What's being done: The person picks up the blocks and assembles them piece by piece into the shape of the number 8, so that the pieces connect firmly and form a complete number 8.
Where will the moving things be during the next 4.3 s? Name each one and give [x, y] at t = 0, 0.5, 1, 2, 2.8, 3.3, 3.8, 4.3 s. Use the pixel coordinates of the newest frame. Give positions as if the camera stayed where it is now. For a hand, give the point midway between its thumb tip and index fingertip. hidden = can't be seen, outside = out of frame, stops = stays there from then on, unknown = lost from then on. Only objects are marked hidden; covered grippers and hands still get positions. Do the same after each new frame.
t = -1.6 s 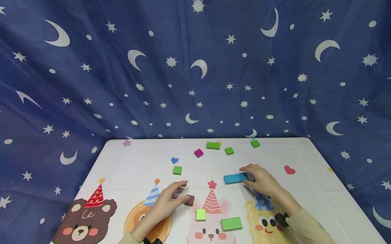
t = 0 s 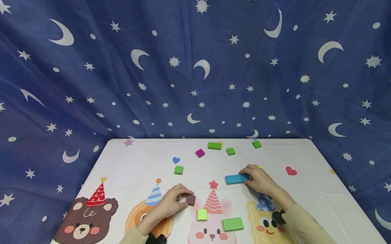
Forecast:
long blue rectangular block: [236, 179] [236, 178] [233, 176] [219, 174] [216, 175] stops
brown square block: [191, 199] [190, 199] [193, 191] [202, 183] stops
left hand: [190, 200] [190, 198] [192, 191] [201, 183] stops
right hand: [241, 178] [241, 178] [238, 176] [224, 174] [220, 176] [219, 176] [220, 177] [230, 176]

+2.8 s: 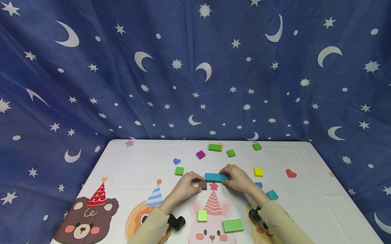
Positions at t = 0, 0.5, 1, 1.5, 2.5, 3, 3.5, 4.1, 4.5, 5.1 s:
right hand: [220, 178] [219, 178] [220, 178] [230, 177] [252, 172] [254, 171] [256, 172] [257, 172] [257, 173] [254, 172]

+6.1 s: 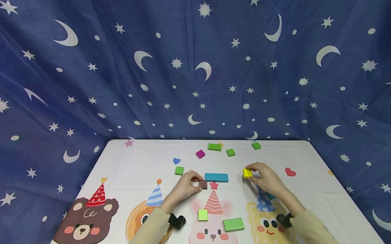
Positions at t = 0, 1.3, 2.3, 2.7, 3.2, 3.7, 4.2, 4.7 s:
yellow square block: [247, 173] [237, 181] [232, 185] stops
right hand: [246, 173] [236, 181] [231, 185] stops

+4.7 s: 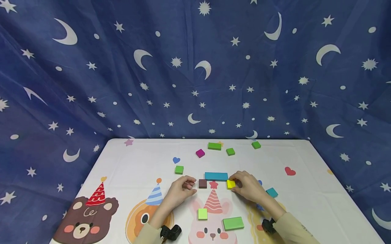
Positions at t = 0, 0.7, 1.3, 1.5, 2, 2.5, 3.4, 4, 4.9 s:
lime green square block: [202, 214] [202, 214] [202, 214] [202, 214] [203, 214] [202, 213] [202, 213] [202, 206] [205, 193]
left hand: [196, 186] [197, 196] [201, 204] [202, 207] [203, 213] [203, 214] [202, 213] [201, 207] [203, 194]

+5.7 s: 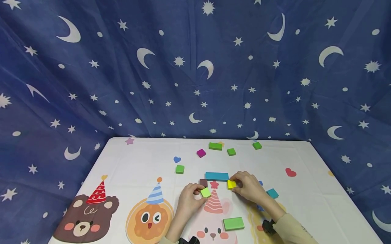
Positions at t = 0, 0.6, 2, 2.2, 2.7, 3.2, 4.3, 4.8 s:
right hand: [230, 185] [230, 184] [230, 184] [232, 183] [239, 181] [250, 181] [266, 191] [269, 193]

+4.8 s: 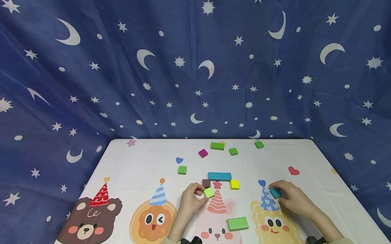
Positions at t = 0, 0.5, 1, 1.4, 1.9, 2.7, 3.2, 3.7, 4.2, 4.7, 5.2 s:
teal square block: [276, 193] [275, 193] [275, 193] [275, 193] [274, 193] [266, 192] [256, 192] [249, 192] [244, 193] [239, 195] [238, 195]
right hand: [272, 193] [273, 192] [273, 194] [274, 194] [272, 193] [263, 191] [253, 191] [247, 191] [241, 192] [236, 195] [234, 195]

